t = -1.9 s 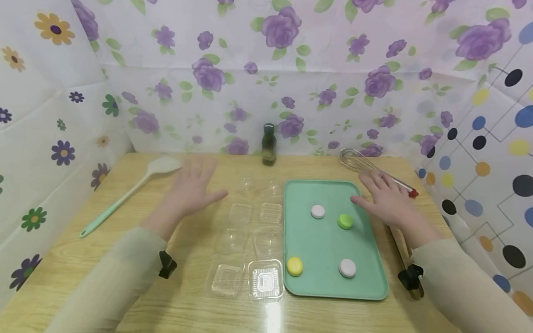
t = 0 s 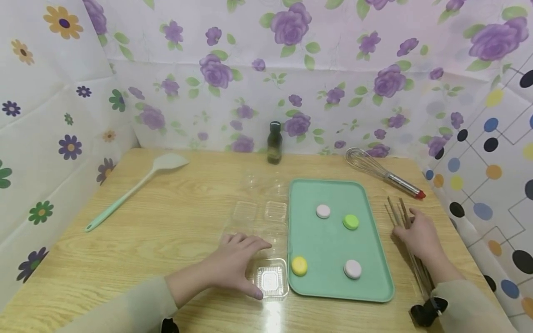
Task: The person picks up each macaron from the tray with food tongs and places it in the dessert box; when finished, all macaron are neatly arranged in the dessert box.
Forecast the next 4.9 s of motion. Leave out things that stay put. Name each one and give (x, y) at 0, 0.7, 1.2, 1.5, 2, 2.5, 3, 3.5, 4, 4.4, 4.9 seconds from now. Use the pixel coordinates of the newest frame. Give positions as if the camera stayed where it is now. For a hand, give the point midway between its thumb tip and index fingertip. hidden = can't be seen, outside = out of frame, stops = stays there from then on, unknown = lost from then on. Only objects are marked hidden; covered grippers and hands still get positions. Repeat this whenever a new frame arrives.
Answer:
metal food tongs: (412, 248) (405, 241) (416, 262) (416, 268) (416, 270) (385, 262) (345, 268) (335, 268) (335, 266) (336, 266) (360, 261)
pale purple macaron: (352, 269) (352, 269) (352, 269) (352, 269) (350, 266) (322, 257) (284, 268) (275, 274) stops
right hand: (396, 216) (369, 223) (364, 253) (366, 266) (363, 268) (336, 261) (301, 269) (292, 273) (291, 273) (293, 271) (311, 259)

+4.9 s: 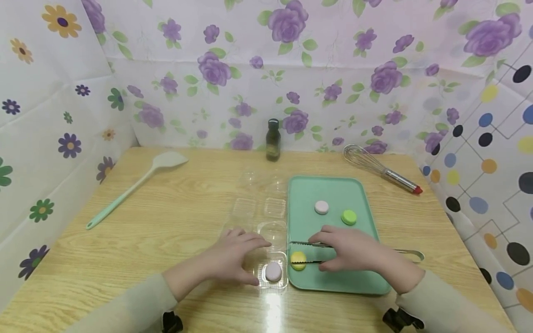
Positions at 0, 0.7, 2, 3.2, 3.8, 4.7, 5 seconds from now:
metal food tongs: (357, 254) (362, 259) (357, 225) (326, 206) (324, 206) (358, 211) (378, 215)
yellow macaron: (298, 261) (298, 261) (299, 218) (277, 203) (273, 206) stops
left hand: (262, 260) (261, 214) unknown
right hand: (310, 254) (318, 259) (313, 222) (287, 206) (288, 206) (315, 205) (334, 208)

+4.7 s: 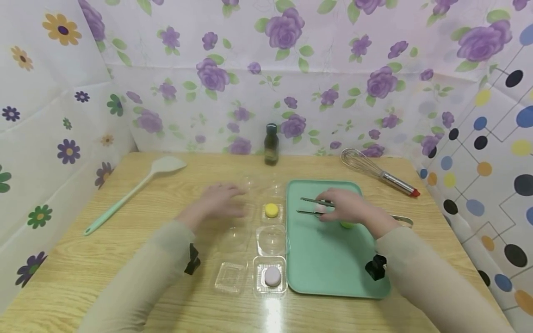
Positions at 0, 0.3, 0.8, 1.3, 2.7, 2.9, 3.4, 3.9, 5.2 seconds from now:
metal food tongs: (356, 214) (376, 217) (405, 227) (406, 231) (294, 205) (291, 205) (289, 206) (304, 205) (373, 222)
green macaron: (347, 225) (347, 225) (347, 225) (345, 218) (246, 201) (244, 203) stops
left hand: (244, 200) (238, 201) (237, 202) (237, 202) (238, 201) (238, 201) (238, 202) (235, 198) (219, 261)
right hand: (313, 209) (332, 211) (355, 218) (357, 222) (259, 204) (256, 205) (255, 206) (268, 202) (329, 214)

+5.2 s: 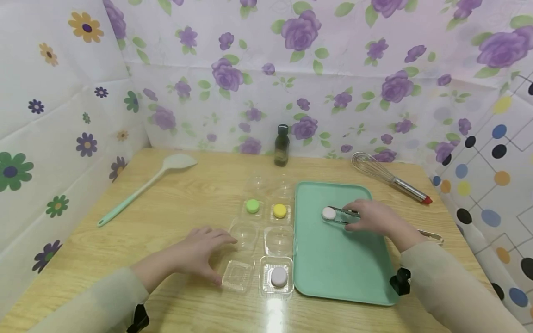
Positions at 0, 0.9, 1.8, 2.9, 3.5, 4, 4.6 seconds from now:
metal food tongs: (383, 227) (353, 227) (294, 255) (304, 249) (374, 228) (409, 234) (421, 243)
pale pink macaron: (328, 214) (296, 218) (239, 268) stops
left hand: (227, 259) (225, 266) (227, 266) (227, 266) (233, 254) (251, 238) (264, 232)
right hand: (339, 217) (309, 222) (256, 263) (264, 253) (330, 215) (373, 205) (389, 212)

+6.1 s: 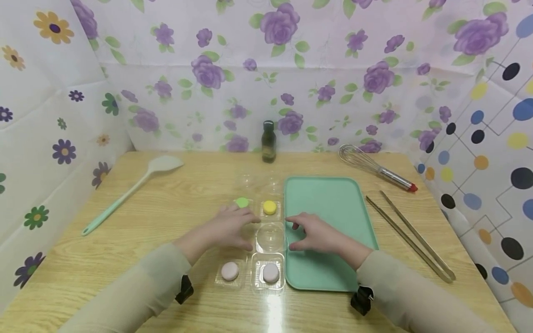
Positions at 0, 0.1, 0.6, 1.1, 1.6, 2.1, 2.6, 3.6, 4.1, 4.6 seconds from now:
left hand: (254, 233) (255, 234) (256, 232) (257, 222) (257, 221) (259, 221) (257, 220) (260, 221) (259, 232) (257, 245)
right hand: (283, 231) (283, 231) (281, 232) (280, 225) (278, 221) (279, 218) (274, 215) (276, 221) (276, 231) (275, 244)

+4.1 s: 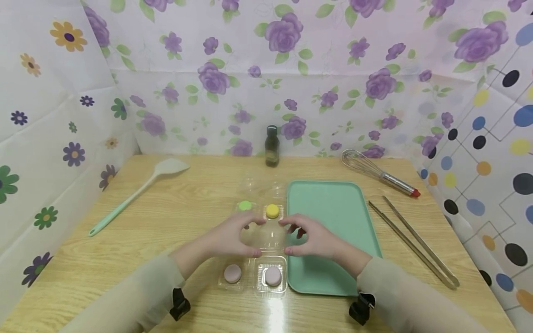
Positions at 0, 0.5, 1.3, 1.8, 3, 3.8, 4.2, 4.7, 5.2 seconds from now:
left hand: (262, 234) (260, 247) (257, 269) (260, 267) (249, 248) (221, 231) (225, 224) (231, 221) (233, 223)
right hand: (279, 234) (277, 246) (273, 269) (275, 265) (270, 247) (246, 232) (244, 225) (245, 223) (247, 222)

